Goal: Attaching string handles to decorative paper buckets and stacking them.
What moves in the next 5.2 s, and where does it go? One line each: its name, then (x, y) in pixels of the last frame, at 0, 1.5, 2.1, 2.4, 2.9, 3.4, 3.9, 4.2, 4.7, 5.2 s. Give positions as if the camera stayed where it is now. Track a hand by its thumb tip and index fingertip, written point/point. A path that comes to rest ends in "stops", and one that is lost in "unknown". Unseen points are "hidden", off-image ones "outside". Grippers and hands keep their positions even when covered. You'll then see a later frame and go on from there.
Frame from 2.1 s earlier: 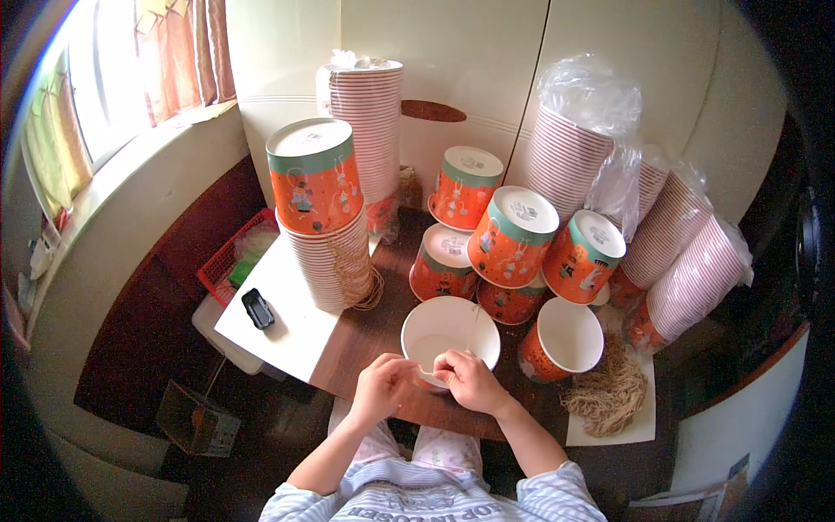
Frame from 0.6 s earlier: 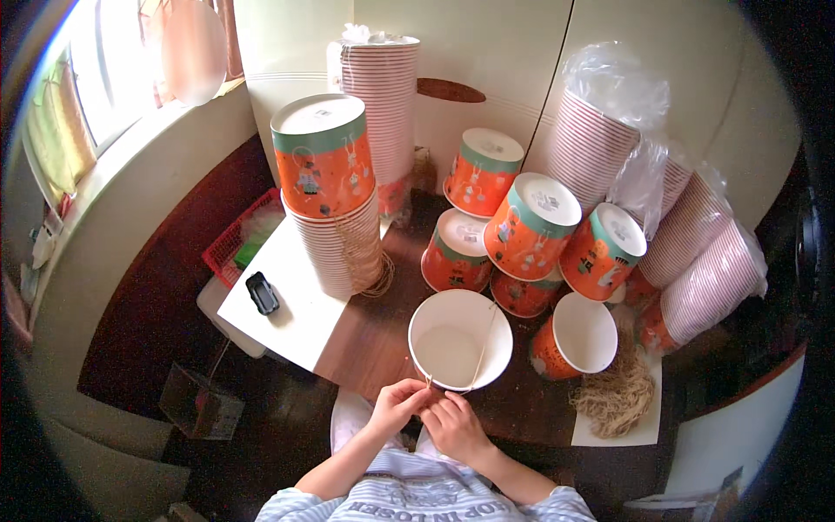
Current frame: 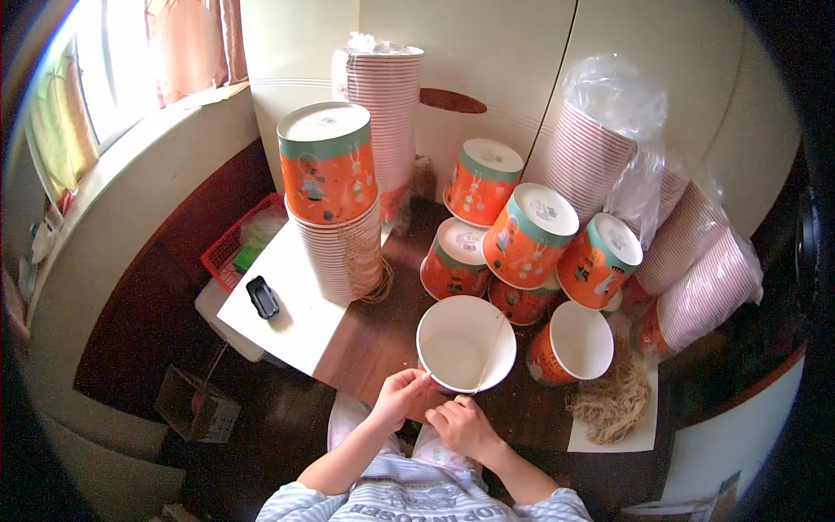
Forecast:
orange paper bucket with green band: (465, 345) (465, 345) (468, 331) (430, 377) (329, 188) (343, 92) (322, 150) (328, 154) (330, 157) (327, 161)
piece of tan twine: (465, 391) (478, 380) (458, 371) (454, 374) hidden hidden hidden hidden hidden hidden
left hand: (425, 375)/(431, 380) (444, 371)/(446, 373) (420, 352)/(418, 350) (394, 347)/(392, 322) (255, 221)/(269, 215) (294, 143)/(308, 148) (288, 198)/(291, 208) (295, 199)/(299, 212) stops
right hand: (435, 422)/(433, 416) (448, 400)/(449, 401) (466, 378)/(473, 364) (468, 371)/(467, 364) (416, 153)/(408, 159) (402, 116)/(400, 120) (378, 170)/(369, 172) (382, 172)/(371, 172) (384, 179)/(376, 180) (379, 180)/(373, 180)

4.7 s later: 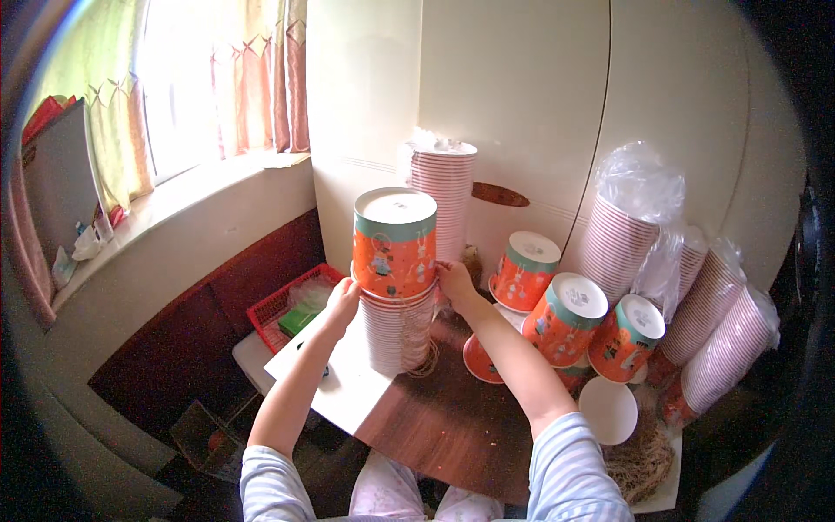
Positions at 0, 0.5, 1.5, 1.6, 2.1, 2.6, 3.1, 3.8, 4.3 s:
orange paper bucket with green band: (565, 318) (565, 318) (571, 324) (571, 324) (546, 406) (515, 417) (503, 445) (492, 511) (501, 505)
left hand: (360, 277)/(360, 288) (358, 281)/(359, 291) (411, 424)/(409, 406) (406, 433)/(405, 406) (403, 432)/(406, 407) (414, 425)/(419, 411) (438, 415)/(437, 413) (469, 456)/(458, 457) (476, 454)/(463, 457)
right hand: (436, 266)/(428, 265) (432, 266)/(426, 266) (572, 319)/(578, 305) (574, 323)/(578, 315) (594, 389)/(583, 379) (551, 425)/(539, 416) (544, 461)/(548, 460) (497, 457)/(487, 448) (486, 451)/(478, 451)

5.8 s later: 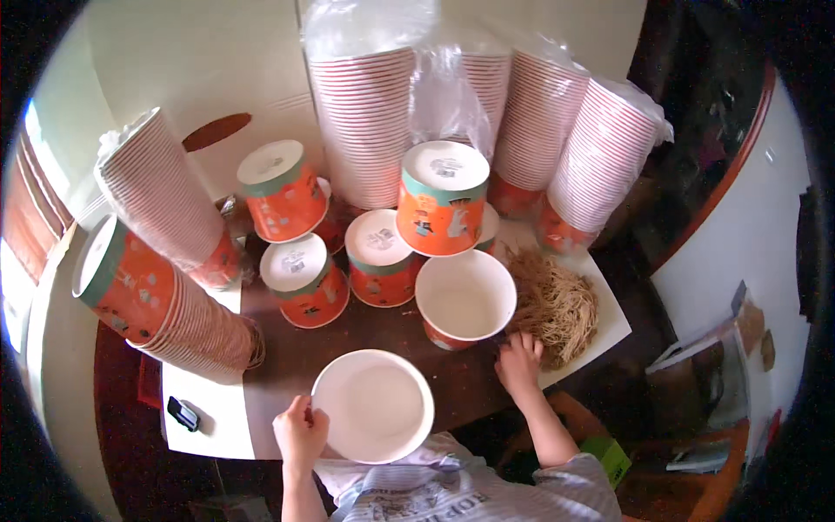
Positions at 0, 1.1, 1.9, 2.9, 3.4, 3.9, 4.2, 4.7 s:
piece of tan twine: hidden (423, 388) (424, 391) (423, 375) (424, 372) (421, 371) (410, 378) (362, 400)
left hand: (314, 411)/(310, 407) (308, 415)/(332, 424) (335, 434)/(332, 421) (332, 410)/(332, 397) (333, 411)/(333, 398) (322, 407)/(321, 400) (274, 411)/(276, 413) (244, 406)/(247, 406)
right hand: (500, 360)/(504, 349) (350, 422)/(342, 415) (342, 421)/(339, 416) (340, 398)/(342, 394) (339, 398)/(340, 394) (339, 402)/(340, 395) (342, 405)/(344, 398) (448, 374)/(450, 363)

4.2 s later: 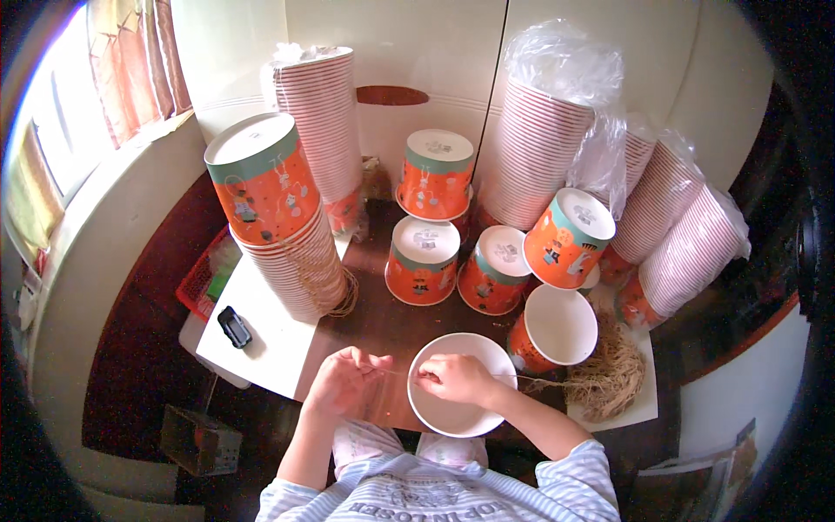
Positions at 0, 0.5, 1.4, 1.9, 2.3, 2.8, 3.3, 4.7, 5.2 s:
piece of tan twine: (496, 376) (449, 380) (431, 373) (422, 369) (419, 370) (413, 382) (411, 365) (408, 374) (409, 374)
left hand: (356, 362)/(358, 364) (327, 345)/(331, 347) (409, 367)/(418, 359) (413, 371)/(416, 366) (411, 370)/(414, 369) (403, 368)/(401, 368) (407, 373)/(400, 368) (391, 389)/(391, 380) (396, 392)/(392, 380)
right hand: (420, 380)/(423, 375) (526, 385)/(530, 376) (444, 396)/(444, 374) (437, 373)/(432, 366) (431, 374)/(430, 371) (421, 402)/(420, 400) (411, 381)/(411, 371) (416, 376)/(421, 372) (416, 378)/(419, 374)

